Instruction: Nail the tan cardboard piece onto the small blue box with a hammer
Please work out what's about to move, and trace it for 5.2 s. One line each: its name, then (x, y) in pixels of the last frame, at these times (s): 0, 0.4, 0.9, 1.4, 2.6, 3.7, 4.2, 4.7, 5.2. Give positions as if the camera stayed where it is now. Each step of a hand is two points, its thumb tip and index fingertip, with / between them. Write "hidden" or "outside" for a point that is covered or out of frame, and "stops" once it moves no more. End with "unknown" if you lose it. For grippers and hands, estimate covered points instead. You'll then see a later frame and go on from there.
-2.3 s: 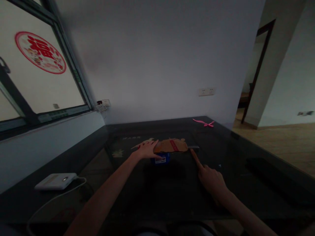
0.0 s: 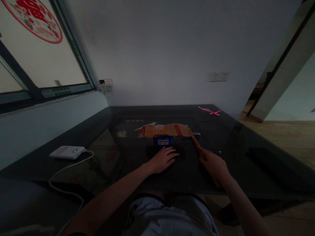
left hand: (175, 161)/(180, 155) (173, 161)/(178, 154) (175, 162)/(179, 154) (166, 140)/(167, 124) (170, 143)/(170, 127) (165, 154)/(166, 151) stops

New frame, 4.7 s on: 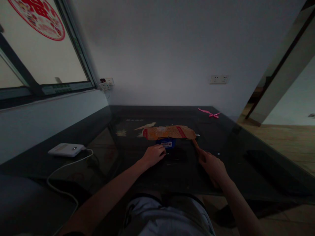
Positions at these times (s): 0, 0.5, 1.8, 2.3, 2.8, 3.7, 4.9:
left hand: (164, 155)/(164, 154) (165, 154)/(165, 154) (166, 155)/(168, 154) (166, 155)/(168, 154) (167, 155)/(168, 155) (167, 156)/(168, 155) (167, 146)/(170, 144)

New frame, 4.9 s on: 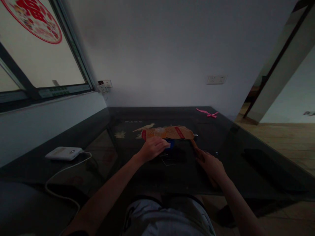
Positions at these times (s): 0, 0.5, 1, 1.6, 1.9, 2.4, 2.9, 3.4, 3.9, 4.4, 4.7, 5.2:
wooden-handled hammer: (198, 151) (198, 151) (198, 151) (198, 151) (202, 150) (220, 129) (178, 127) (172, 129) (171, 129) (170, 133) (170, 131) (171, 130)
small metal nail: (169, 145) (155, 128) (155, 129) stops
left hand: (165, 146)/(169, 145) (155, 128)/(155, 126) (155, 129)/(155, 127) (155, 130)/(156, 127) (155, 130)/(155, 129) stops
right hand: (197, 157)/(196, 149) (198, 157)/(196, 149) (198, 157)/(196, 149) (201, 159)/(199, 149) (207, 156)/(205, 148) (217, 137)/(215, 135) (183, 141)/(177, 130) (175, 142)/(170, 131) (175, 144)/(169, 133) stops

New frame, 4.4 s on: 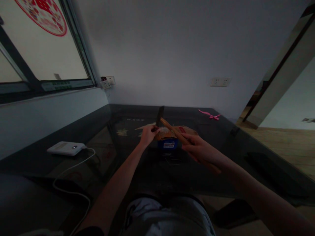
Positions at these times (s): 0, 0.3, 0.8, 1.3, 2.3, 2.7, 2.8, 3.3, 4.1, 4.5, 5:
wooden-handled hammer: (177, 133) (178, 132) (179, 130) (176, 135) (179, 134) (178, 135) (180, 134) (185, 129) (189, 132) stops
left hand: (160, 130)/(159, 130) (160, 130)/(160, 130) (160, 130)/(160, 131) (160, 130)/(160, 131) (160, 130)/(160, 131) (160, 131)/(160, 131) (160, 131)/(160, 131) (160, 130)/(161, 130) (171, 159)/(174, 159) (171, 168)/(171, 164) (170, 162)/(170, 161)
right hand: (181, 149)/(174, 135) (182, 148)/(175, 134) (183, 146)/(176, 134) (181, 149)/(173, 136) (183, 149)/(175, 136) (183, 150)/(175, 139) (183, 149)/(176, 137) (185, 144)/(183, 135) (190, 143)/(187, 136) stops

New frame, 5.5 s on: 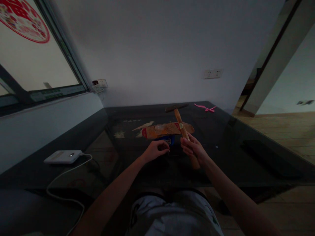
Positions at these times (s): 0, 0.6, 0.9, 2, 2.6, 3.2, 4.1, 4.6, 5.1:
wooden-handled hammer: (183, 128) (183, 129) (183, 129) (181, 130) (177, 125) stops
small metal nail: (169, 149) (169, 148) (155, 122) (158, 127) stops
left hand: (169, 151)/(169, 150) (169, 150)/(169, 150) (155, 121)/(154, 120) (159, 127)/(158, 126) stops
right hand: (183, 139)/(182, 135) (182, 140)/(182, 134) (183, 140)/(182, 134) (181, 140)/(180, 135) (182, 139)/(175, 127) (182, 138)/(175, 127) (183, 140)/(175, 129) (182, 142)/(175, 132) (183, 141)/(175, 129)

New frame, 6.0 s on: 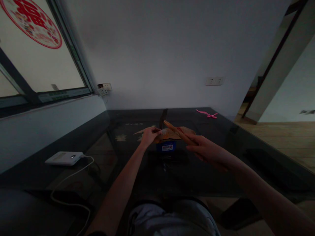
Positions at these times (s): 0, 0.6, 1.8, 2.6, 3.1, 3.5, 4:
wooden-handled hammer: (180, 134) (191, 128) (189, 133) (189, 132) (189, 133) (186, 134) (183, 132)
small metal nail: hidden hidden (169, 165) (159, 126) (162, 130) stops
left hand: (160, 132)/(160, 132) (158, 131)/(158, 127) (168, 167)/(168, 165) (159, 127)/(158, 126) (162, 130)/(162, 129) stops
right hand: (186, 149)/(179, 136) (191, 139)/(188, 131) (189, 143)/(188, 137) (188, 142)/(187, 136) (187, 143)/(186, 138) (186, 144)/(184, 137) (186, 145)/(181, 134)

